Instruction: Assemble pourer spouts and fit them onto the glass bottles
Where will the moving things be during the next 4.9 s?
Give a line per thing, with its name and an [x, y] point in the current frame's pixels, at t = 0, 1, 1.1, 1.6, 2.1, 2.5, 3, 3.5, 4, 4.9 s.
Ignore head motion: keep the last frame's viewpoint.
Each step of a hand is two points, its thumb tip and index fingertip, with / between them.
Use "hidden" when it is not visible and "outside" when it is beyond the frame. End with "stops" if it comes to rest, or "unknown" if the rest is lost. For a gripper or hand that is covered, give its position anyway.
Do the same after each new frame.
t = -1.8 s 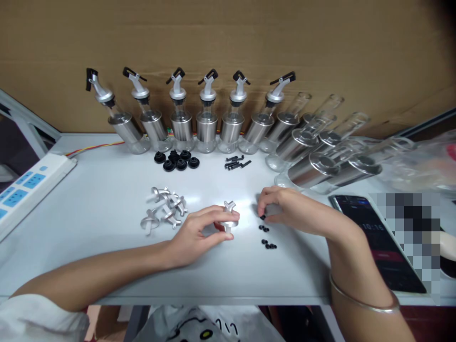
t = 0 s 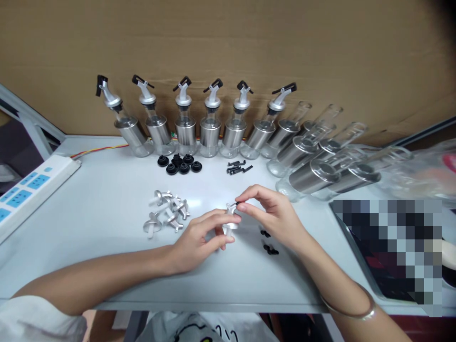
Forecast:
left hand: [231, 236]/[241, 224] [231, 238]/[242, 224] [229, 235]/[241, 221] [230, 237]/[241, 221] [230, 238]/[241, 223] [230, 239]/[241, 224] [232, 244]/[248, 230] [232, 244]/[246, 229] [229, 236]/[222, 200] [231, 237]/[234, 203]
right hand: [236, 204]/[237, 204] [244, 198]/[236, 209] [248, 198]/[235, 199] [242, 203]/[232, 203] [242, 203]/[235, 205] [240, 204]/[233, 207] [239, 204]/[246, 222] [239, 207]/[247, 227] [226, 218]/[227, 219] [229, 213]/[226, 214]

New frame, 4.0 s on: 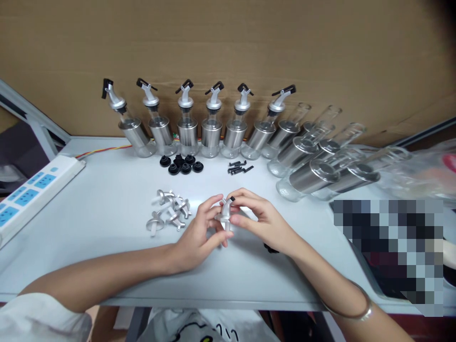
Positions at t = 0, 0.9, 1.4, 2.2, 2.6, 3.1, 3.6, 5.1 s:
silver pourer spout body: [226, 216] [230, 220] [238, 210] [255, 193] [252, 191] [233, 201] [230, 203] [231, 210]
black ribbed rubber stopper: [186, 169] [186, 169] [200, 181] [227, 204] [229, 222] [216, 203] [217, 204] [219, 210]
left hand: [230, 235]/[223, 199] [232, 236]/[235, 203] [199, 185]/[209, 179] [217, 196]/[222, 192] [220, 219]/[225, 216] [209, 204]/[210, 200] [211, 207]/[210, 201] [222, 215]/[217, 210]
right hand: [227, 217]/[227, 218] [230, 211]/[227, 213] [238, 200]/[237, 203] [259, 182]/[256, 187] [259, 185]/[257, 187] [239, 200]/[240, 201] [235, 203]/[236, 204] [235, 214]/[232, 213]

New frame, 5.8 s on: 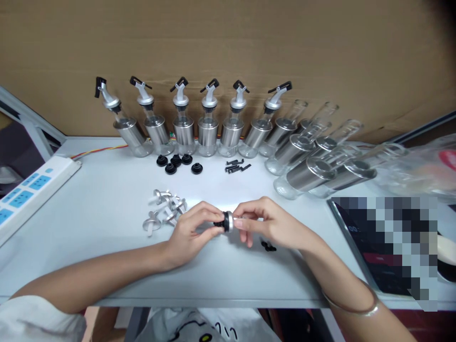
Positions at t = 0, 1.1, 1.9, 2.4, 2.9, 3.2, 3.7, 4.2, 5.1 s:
silver pourer spout body: [232, 221] [224, 212] [225, 204] [227, 203] [223, 209] [222, 212] [221, 213] [221, 215] [220, 219]
black ribbed rubber stopper: [222, 222] [214, 214] [215, 205] [222, 207] [222, 216] [222, 220] [221, 221] [219, 226] [220, 227]
left hand: [223, 228]/[224, 225] [219, 218]/[219, 215] [213, 209]/[218, 203] [214, 213]/[219, 205] [218, 217]/[216, 209] [220, 223]/[220, 211] [220, 226]/[220, 214] [218, 235]/[215, 222] [218, 237]/[215, 224]
right hand: [228, 225]/[234, 232] [227, 215]/[225, 219] [228, 205]/[225, 201] [223, 215]/[220, 199] [221, 226]/[222, 214] [222, 231]/[225, 217] [224, 234]/[224, 216] [223, 239]/[223, 222] [223, 238]/[223, 226]

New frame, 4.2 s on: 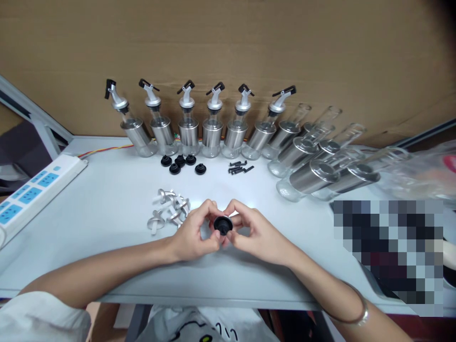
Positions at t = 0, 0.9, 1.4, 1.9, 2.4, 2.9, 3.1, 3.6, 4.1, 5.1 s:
silver pourer spout body: [225, 215] [224, 219] [227, 217] [226, 218] [226, 206] [226, 201] [225, 200] [226, 199] [228, 203] [228, 206]
black ribbed rubber stopper: [223, 226] [224, 227] [226, 225] [226, 225] [225, 217] [225, 213] [225, 211] [225, 210] [228, 215] [228, 219]
black plastic lever: [249, 169] [249, 169] [249, 169] [249, 169] [249, 169] [249, 169] [249, 169] [249, 169] [249, 169] [248, 192]
left hand: [223, 234]/[220, 221] [221, 236]/[219, 224] [223, 232]/[223, 217] [221, 234]/[213, 226] [221, 223]/[220, 208] [220, 218]/[222, 204] [222, 217]/[226, 199] [226, 219]/[229, 199] [228, 223]/[229, 206] [230, 223]/[239, 211]
right hand: [227, 238]/[227, 222] [227, 238]/[227, 225] [231, 236]/[225, 219] [230, 237]/[227, 223] [230, 223]/[223, 205] [228, 222]/[221, 205] [229, 218]/[222, 204] [232, 213]/[225, 204] [249, 191]/[246, 172] [251, 195]/[243, 190]

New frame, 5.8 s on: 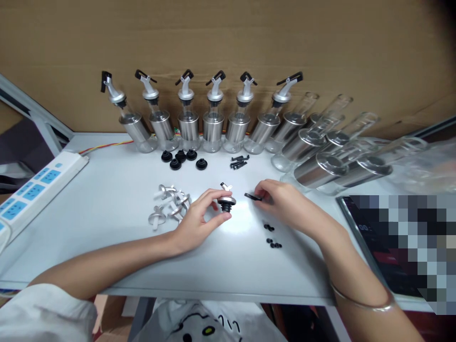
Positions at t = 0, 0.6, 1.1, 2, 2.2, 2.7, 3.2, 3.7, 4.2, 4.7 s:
silver pourer spout body: [227, 196] [234, 202] [235, 209] [236, 211] [234, 212] [228, 204] stops
small black spout cap: [222, 184] [231, 189] [236, 196] [235, 197] [234, 197] [223, 188] [223, 188] [224, 189] [220, 191] [222, 192]
black ribbed rubber stopper: [226, 206] [230, 214] [231, 219] [232, 223] [231, 224] [226, 216] stops
black plastic lever: [252, 197] [246, 203] [253, 199] [238, 197] [238, 197] [228, 188] [226, 188] [227, 188] [225, 193] [229, 193]
left hand: [228, 214]/[232, 196] [232, 220]/[240, 206] [232, 224]/[238, 201] [233, 228]/[235, 187] [233, 228]/[238, 190] [229, 222]/[222, 183] [230, 224]/[223, 185] [230, 224]/[225, 186] stops
right hand: [259, 200]/[256, 200] [246, 198]/[245, 195] [249, 189]/[251, 189] [242, 196]/[230, 192] [239, 198]/[234, 192] [235, 212]/[226, 187] [234, 218]/[226, 184] [233, 218]/[227, 189] [233, 216]/[227, 202] [239, 204]/[231, 197]

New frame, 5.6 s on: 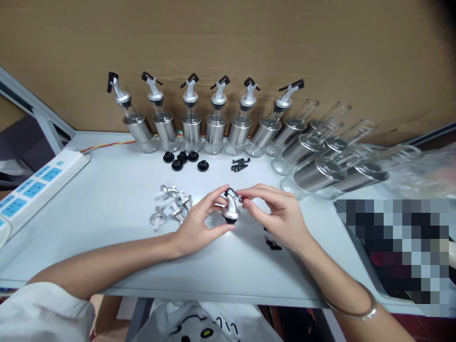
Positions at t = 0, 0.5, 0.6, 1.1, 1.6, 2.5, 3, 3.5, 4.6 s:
black plastic lever: [234, 194] [235, 193] [235, 193] [235, 190] [236, 193] [233, 192] [230, 190] [229, 188] [222, 195]
left hand: [233, 226]/[231, 185] [232, 226]/[231, 184] [232, 226]/[231, 184] [232, 224]/[229, 185] [233, 227]/[231, 186] [231, 225]/[226, 187] [231, 223]/[225, 184] [230, 220]/[224, 186] [222, 209]/[226, 205]
right hand: [245, 200]/[233, 197] [244, 199]/[232, 195] [244, 199]/[231, 195] [245, 199]/[231, 192] [245, 200]/[230, 192] [236, 217]/[226, 192] [235, 215]/[234, 199] [235, 209]/[233, 197] [236, 213]/[227, 205]

